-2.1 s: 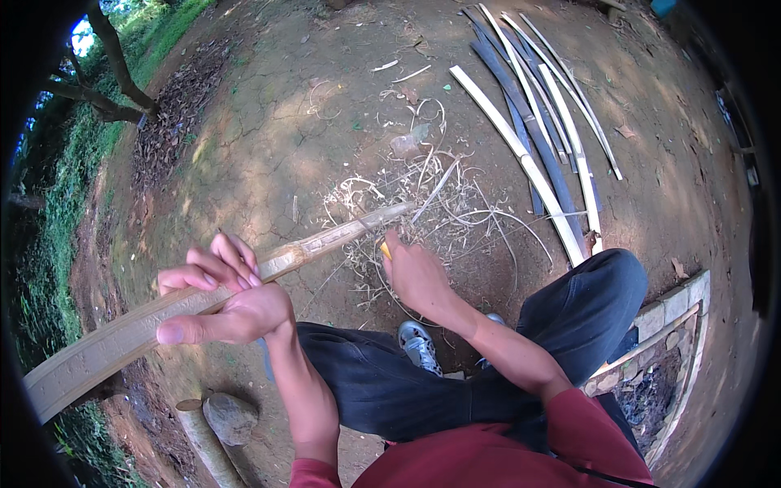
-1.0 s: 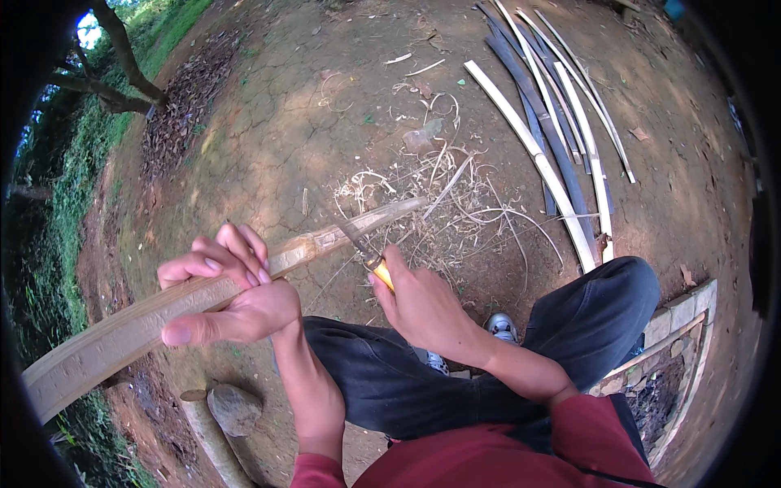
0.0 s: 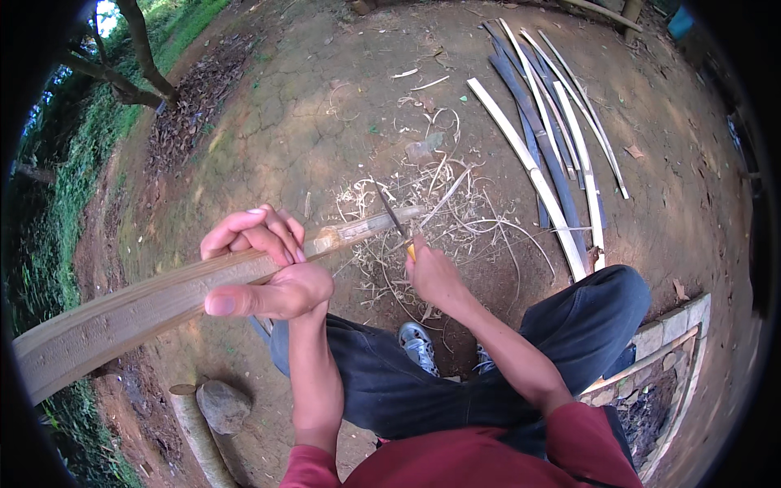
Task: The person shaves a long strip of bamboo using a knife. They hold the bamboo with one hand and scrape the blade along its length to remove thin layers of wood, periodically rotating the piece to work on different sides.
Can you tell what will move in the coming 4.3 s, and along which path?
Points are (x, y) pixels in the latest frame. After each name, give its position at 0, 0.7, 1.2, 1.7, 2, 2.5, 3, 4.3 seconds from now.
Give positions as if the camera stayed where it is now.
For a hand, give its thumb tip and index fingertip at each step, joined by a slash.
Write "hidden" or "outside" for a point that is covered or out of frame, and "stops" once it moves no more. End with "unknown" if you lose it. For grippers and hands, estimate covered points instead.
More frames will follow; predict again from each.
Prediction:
long pale bamboo strip: (318, 244) (305, 247) (310, 241) (310, 248) (312, 245) (296, 245) (301, 244) (312, 238)
knife with yellow handle: (398, 224) (379, 230) (399, 218) (390, 222) (398, 218) (380, 226) (392, 230) (424, 223)
left hand: (207, 328)/(251, 209) (200, 320)/(241, 211) (199, 306)/(244, 204) (206, 315)/(247, 213) (204, 313)/(240, 212) (188, 306)/(229, 217) (193, 310)/(233, 218) (195, 312)/(241, 221)
right hand: (407, 262)/(416, 249) (397, 265)/(404, 253) (411, 253)/(419, 244) (408, 259)/(415, 246) (412, 251)/(418, 242) (400, 258)/(406, 242) (407, 257)/(414, 243) (422, 252)/(428, 249)

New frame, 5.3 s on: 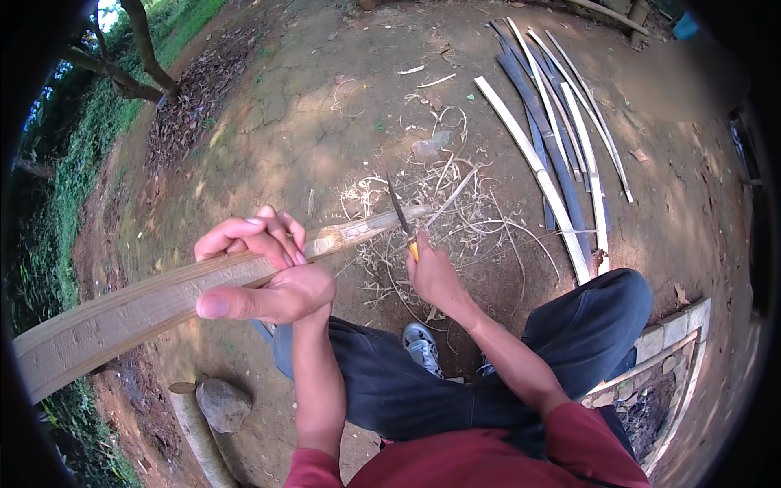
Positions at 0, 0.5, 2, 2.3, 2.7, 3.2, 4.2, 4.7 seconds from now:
long pale bamboo strip: (320, 244) (319, 244) (315, 231) (303, 229) (306, 227) (306, 227) (308, 218) (322, 227)
knife with yellow handle: (403, 220) (414, 221) (393, 221) (389, 227) (401, 222) (397, 224) (385, 226) (356, 233)
left hand: (193, 319)/(241, 217) (185, 327)/(233, 221) (160, 295)/(203, 209) (157, 289)/(197, 209) (157, 289)/(200, 208) (160, 292)/(206, 206) (160, 285)/(194, 168) (176, 315)/(207, 175)
right hand: (413, 257)/(420, 246) (423, 249)/(428, 239) (407, 248)/(413, 238) (403, 246)/(408, 236) (408, 241)/(416, 232) (410, 240)/(418, 236) (397, 260)/(404, 249) (392, 273)/(394, 247)

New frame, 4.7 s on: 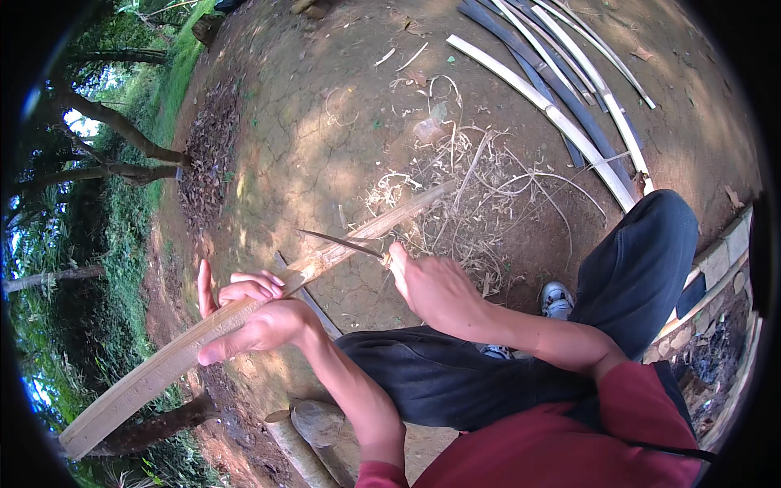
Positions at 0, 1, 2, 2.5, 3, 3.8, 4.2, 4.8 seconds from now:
long pale bamboo strip: (305, 270) (333, 270) (298, 289) (305, 287) (331, 282) (342, 275) (344, 275) (330, 278)
knife with yellow handle: (362, 250) (404, 229) (389, 247) (382, 252) (368, 246) (367, 239) (413, 213) (424, 219)
left hand: (207, 374)/(205, 263) (221, 382)/(228, 278) (225, 380)/(232, 287) (221, 378)/(229, 273) (227, 391)/(235, 287) (227, 392)/(248, 315) stops
right hand: (407, 276)/(404, 249) (423, 256)/(426, 237) (421, 267)/(427, 253) (412, 275)/(411, 250) (416, 267)/(411, 245) (429, 260)/(421, 236) (447, 247)/(438, 231) (454, 238)/(453, 225)

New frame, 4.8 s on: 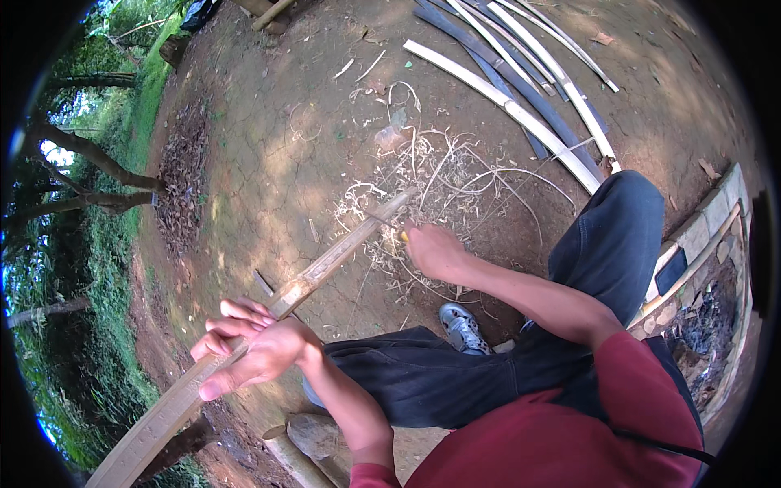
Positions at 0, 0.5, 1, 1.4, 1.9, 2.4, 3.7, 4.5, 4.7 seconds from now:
long pale bamboo strip: (293, 293) (292, 282) (294, 280) (289, 282) (287, 280) (278, 279) (266, 271) (261, 276) (270, 271)
knife with yellow handle: (389, 224) (374, 238) (399, 215) (391, 218) (394, 211) (405, 207) (405, 204) (406, 205) (401, 210)
left hand: (206, 404)/(223, 338) (195, 399)/(215, 331) (196, 393)/(216, 327) (198, 393)/(217, 331) (194, 392)/(216, 331) (184, 383)/(205, 326) (169, 365)/(194, 314) (169, 368)/(195, 318) (175, 371)/(199, 318)
right hand: (420, 241)/(418, 228) (411, 251)/(409, 238) (423, 232)/(422, 221) (423, 235)/(418, 226) (427, 228)/(418, 220) (433, 220)/(427, 215) (420, 215)/(425, 214) (423, 217)/(425, 214) (422, 221)/(424, 217)

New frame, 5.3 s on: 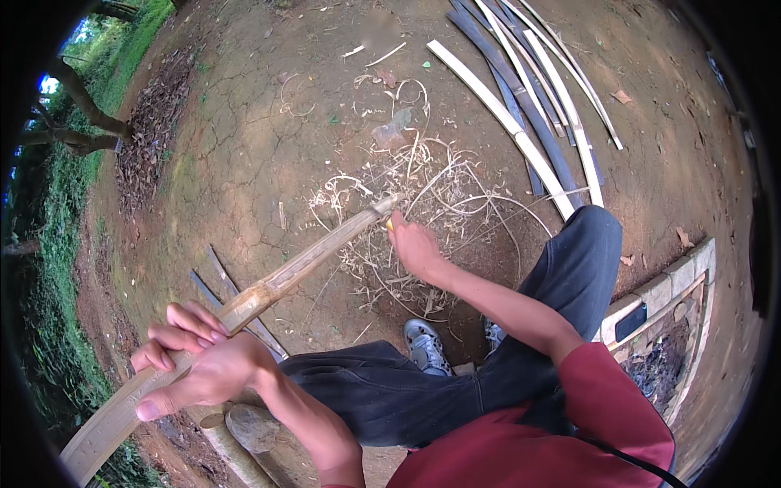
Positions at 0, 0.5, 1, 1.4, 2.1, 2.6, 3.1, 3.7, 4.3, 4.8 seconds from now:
long pale bamboo strip: (254, 300) (248, 291) (246, 288) (240, 290) (202, 308) (174, 293) (120, 353) (75, 342) (410, 62) (342, 247)
knife with yellow handle: (382, 215) (396, 211) (408, 211) (417, 219) (402, 171) (473, 166) (413, 185) (197, 98) (607, 38) (522, 181)
left hand: (145, 426)/(166, 349) (134, 412)/(157, 340) (125, 395)/(154, 331) (124, 394)/(152, 330) (124, 385)/(132, 306) (63, 350)/(74, 269) unknown
right hand: (403, 227)/(404, 223) (417, 232)/(419, 228) (427, 233)/(426, 226) (431, 231)/(430, 225) (428, 209)/(433, 201) (492, 207)/(503, 202) (442, 231)/(456, 214) (225, 284)/(247, 206) (443, 6)/(455, 53) (470, 160)/(467, 174)

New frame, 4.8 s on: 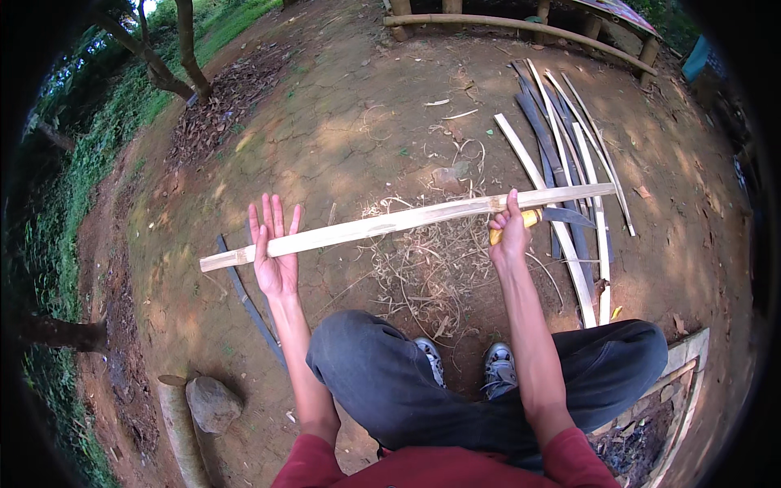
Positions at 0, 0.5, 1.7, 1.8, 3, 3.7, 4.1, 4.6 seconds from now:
long pale bamboo strip: (409, 220) (302, 243) (404, 214) (398, 217) (387, 216) (404, 219) stops
knife with yellow handle: (547, 215) (457, 227) (418, 221) (411, 226) (407, 234) (422, 229) (424, 229) (435, 228)
left hand: (257, 228)/(250, 205) (201, 227)/(216, 226) (131, 302)/(241, 238) (131, 312)/(241, 242) (134, 276)/(227, 234) (133, 314)/(249, 236) (139, 310)/(253, 237) (148, 279)/(253, 228)
right hand: (512, 191)/(508, 203) (447, 227)/(438, 241) (430, 262)/(438, 258) (429, 264)/(437, 261) (426, 272)/(435, 261) (439, 263)/(447, 254) (438, 264)/(447, 257) (444, 260)/(450, 256)

